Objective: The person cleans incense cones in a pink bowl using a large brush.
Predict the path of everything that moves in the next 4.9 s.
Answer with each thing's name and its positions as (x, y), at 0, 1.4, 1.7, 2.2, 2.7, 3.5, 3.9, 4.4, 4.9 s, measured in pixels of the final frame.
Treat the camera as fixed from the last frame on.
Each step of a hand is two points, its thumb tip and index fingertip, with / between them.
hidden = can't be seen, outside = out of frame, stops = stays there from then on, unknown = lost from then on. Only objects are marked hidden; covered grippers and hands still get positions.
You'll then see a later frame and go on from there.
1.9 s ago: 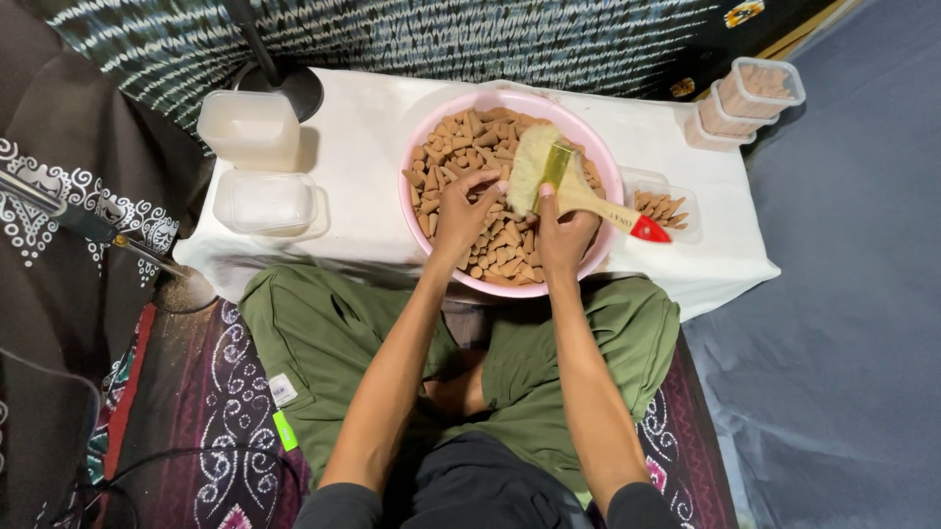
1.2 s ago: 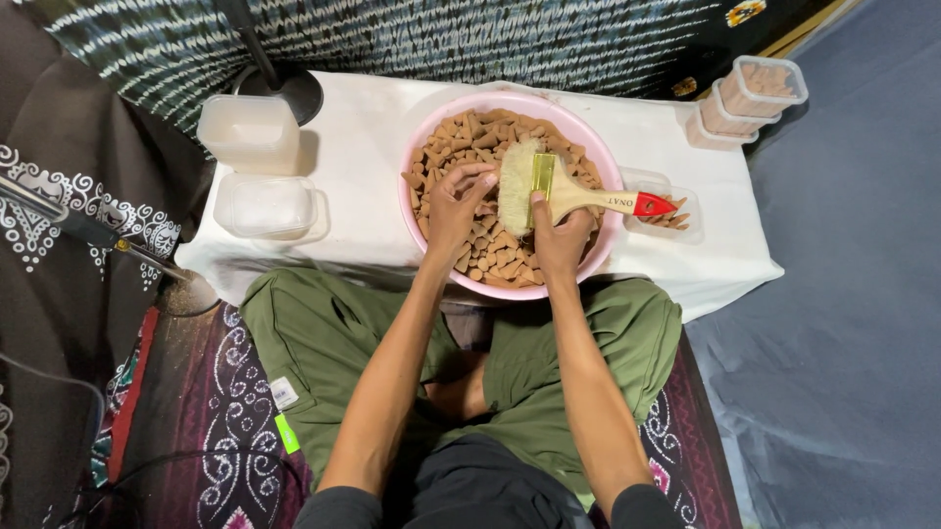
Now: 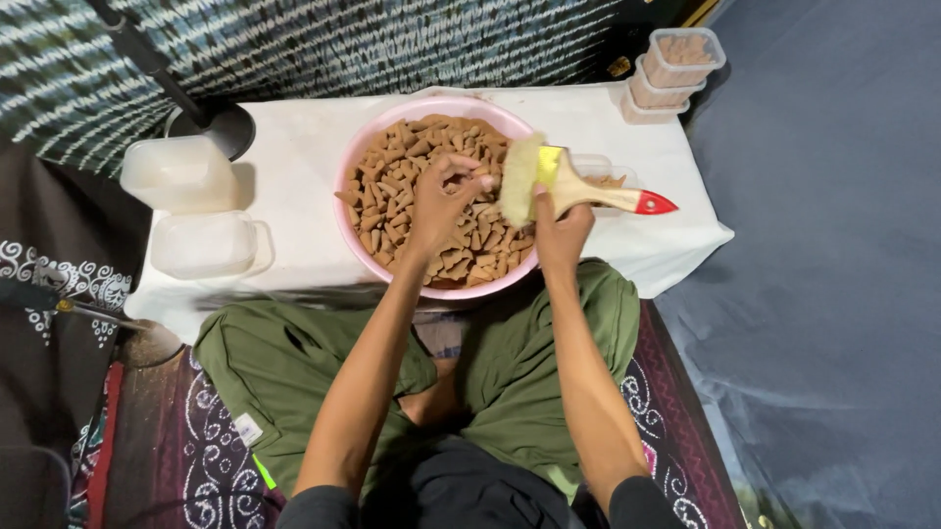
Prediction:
wide paintbrush with red-tipped wooden handle: (563, 185) (652, 159) (477, 151) (411, 169) (488, 175) (482, 176) (483, 178) (473, 183) (475, 183)
brown incense cone: (346, 197) (346, 197) (363, 193) (393, 187) (424, 180) (421, 181) (416, 184) (410, 180) (418, 185)
left hand: (490, 174)/(476, 165) (513, 167)/(520, 168) (351, 194)/(351, 189) (331, 201)/(338, 192) (417, 178)/(420, 164) (419, 188)/(413, 173) (412, 186)/(413, 172) (406, 183)/(404, 169) (418, 190)/(414, 175)
right hand: (537, 194)/(547, 186) (625, 158)/(639, 147) (452, 167)/(473, 151) (385, 190)/(405, 173) (466, 193)/(481, 174) (456, 187)/(474, 176) (457, 190)/(476, 173) (454, 199)/(464, 190) (449, 192)/(469, 180)

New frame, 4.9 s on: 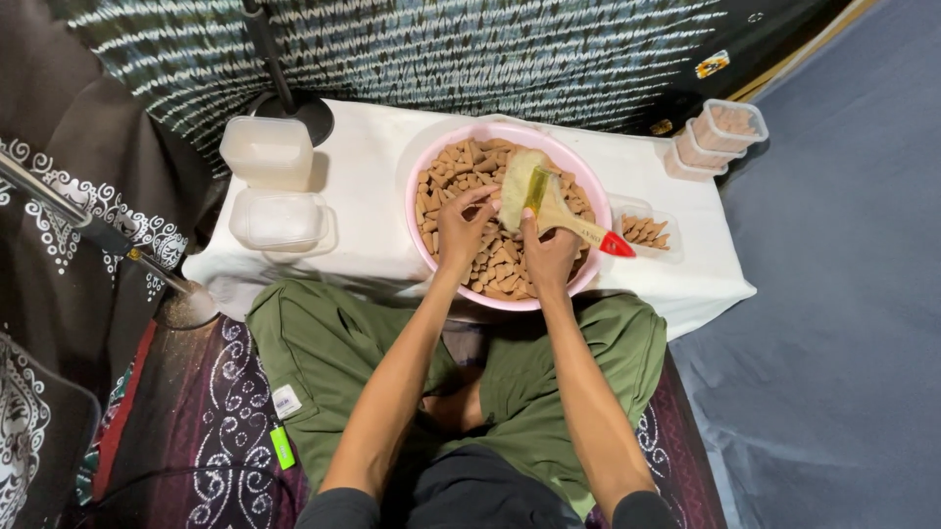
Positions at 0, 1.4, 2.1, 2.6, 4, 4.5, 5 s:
right hand: (527, 207)/(543, 201) (542, 207)/(552, 198) (526, 221)/(539, 211) (547, 199)/(536, 220) (538, 214)/(551, 205) (530, 219)/(540, 208) (525, 225)/(536, 214)

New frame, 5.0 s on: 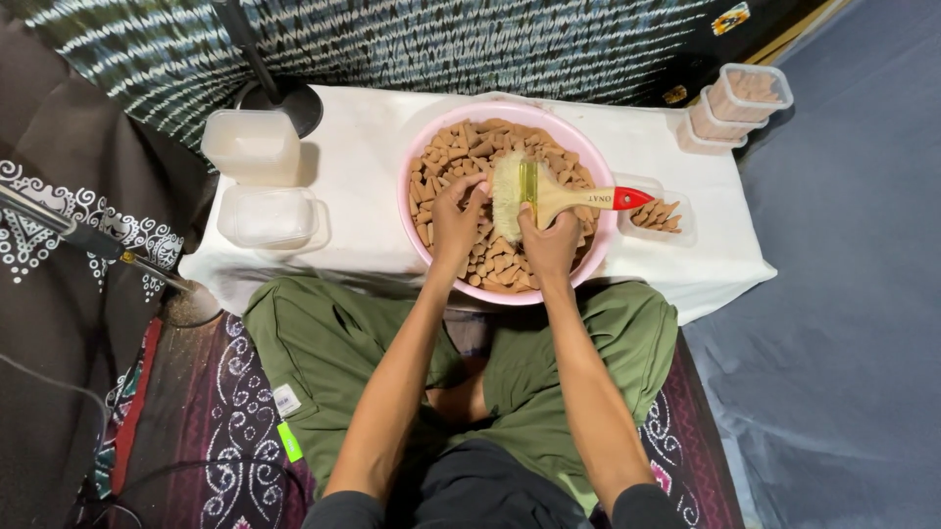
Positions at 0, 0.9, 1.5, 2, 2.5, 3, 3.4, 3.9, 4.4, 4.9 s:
wide paintbrush with red-tipped wooden handle: (545, 195) (558, 188) (558, 192) (563, 186) (548, 194) (555, 188) (559, 187) (560, 188) (562, 188) (552, 184)
left hand: (484, 183)/(487, 175) (484, 179)/(482, 174) (502, 187)/(495, 170) (506, 190)/(498, 176) (485, 179)/(480, 166) (496, 186)/(492, 171) (498, 190)/(489, 176) (493, 180)/(500, 171) (503, 192)/(494, 177) (491, 185)/(490, 170)
right hand: (523, 210)/(535, 197) (533, 194)/(546, 180) (533, 205)/(548, 193) (548, 186)/(545, 192) (526, 204)/(531, 208) (535, 192)/(535, 205) (536, 193)/(547, 187) (543, 193)/(539, 198) (539, 199)/(553, 187) (529, 193)/(544, 181)

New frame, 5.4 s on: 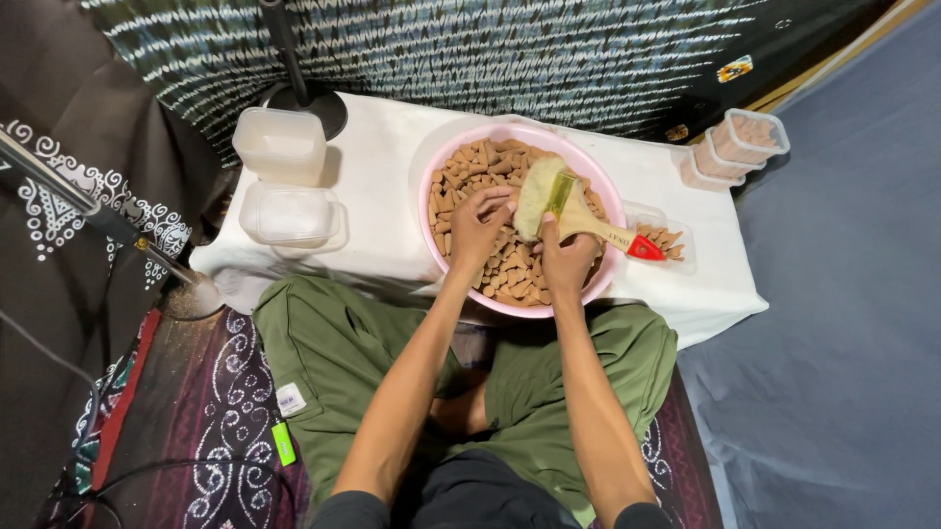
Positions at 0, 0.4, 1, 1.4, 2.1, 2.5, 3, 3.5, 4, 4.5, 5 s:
right hand: (559, 209)/(551, 226) (553, 215)/(550, 229) (562, 207)/(551, 225) (546, 227)/(553, 223) (542, 224)/(547, 225) (542, 229)/(554, 217) (548, 224)/(560, 213) (545, 229)/(556, 217) (547, 222)/(555, 218) (550, 224)/(556, 222) (560, 209)/(553, 219)

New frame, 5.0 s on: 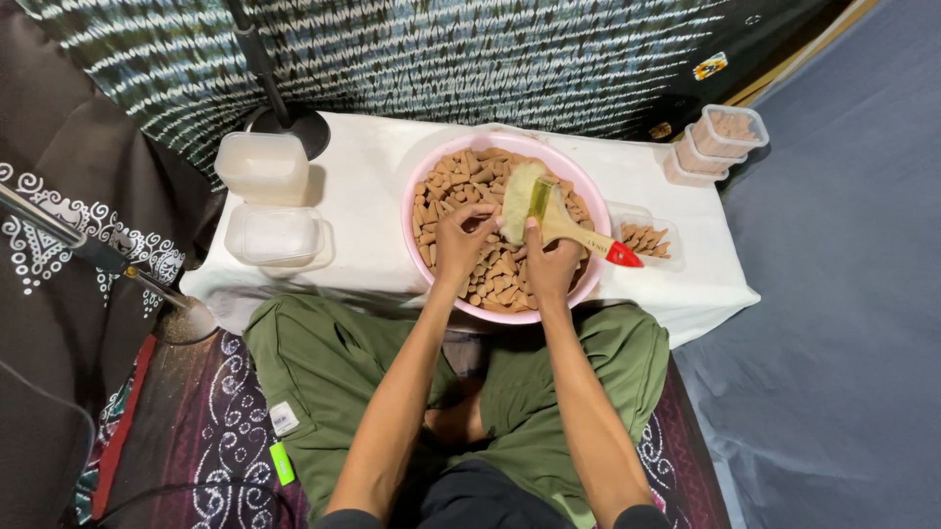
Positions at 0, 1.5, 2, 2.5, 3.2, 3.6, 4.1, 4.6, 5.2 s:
wide paintbrush with red-tipped wooden handle: (553, 215) (546, 221) (563, 217) (567, 217) (549, 222) (551, 218) (550, 220) (564, 218) (589, 205)
brown incense cone: (498, 215) (488, 202) (502, 211) (502, 212) (493, 210) (493, 205) (486, 203) (503, 213) (528, 212)
left hand: (505, 217)/(498, 208) (489, 206)/(490, 192) (501, 214)/(497, 199) (502, 213)/(502, 202) (500, 216)/(490, 200) (493, 211)/(493, 199) (486, 207)/(481, 188) (506, 215)/(504, 205) (528, 217)/(529, 202)
right hand: (538, 213)/(532, 224) (523, 229)/(530, 230) (543, 211)/(536, 225) (553, 213)/(545, 226) (530, 222)/(532, 231) (536, 218)/(533, 234) (527, 229)/(538, 225) (550, 217)/(546, 230) (570, 211)/(589, 213)

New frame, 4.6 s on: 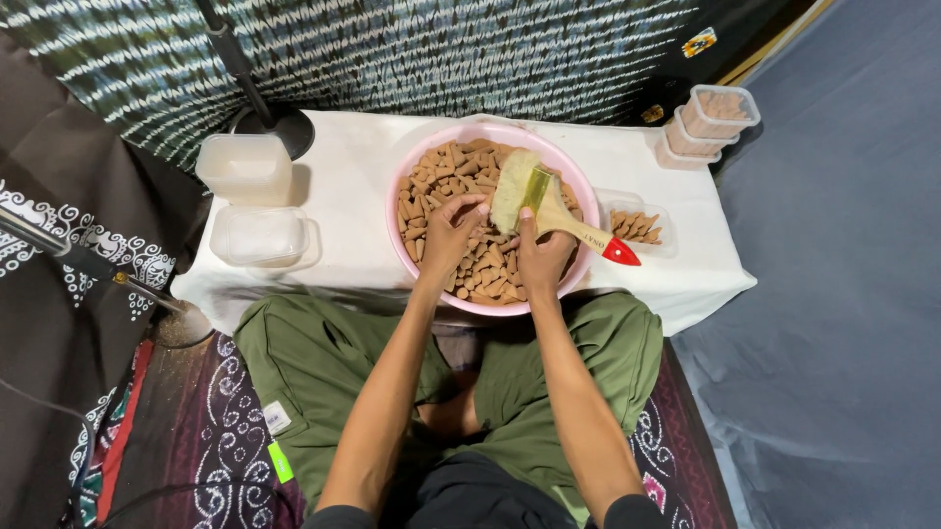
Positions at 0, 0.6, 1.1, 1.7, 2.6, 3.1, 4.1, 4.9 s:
wide paintbrush with red-tipped wooden handle: (548, 206) (575, 191) (656, 200) (778, 224) (728, 229) (731, 223) (534, 196) (579, 227)
brown incense cone: (487, 203) (512, 201) (577, 209) (644, 188) hidden hidden hidden hidden
left hand: (490, 204)/(488, 195) (512, 206)/(512, 191) (578, 217)/(580, 199) (635, 196)/(642, 183) (647, 230)/(645, 230) (626, 211)/(631, 215) (453, 223)/(457, 217) (493, 247)/(492, 245)
right hand: (534, 204)/(531, 218) (554, 198)/(576, 199) (634, 205)/(632, 207) (766, 217)/(755, 222) (714, 218)/(715, 219) (714, 218)/(725, 211) (514, 203)/(542, 191) (566, 233)/(577, 229)

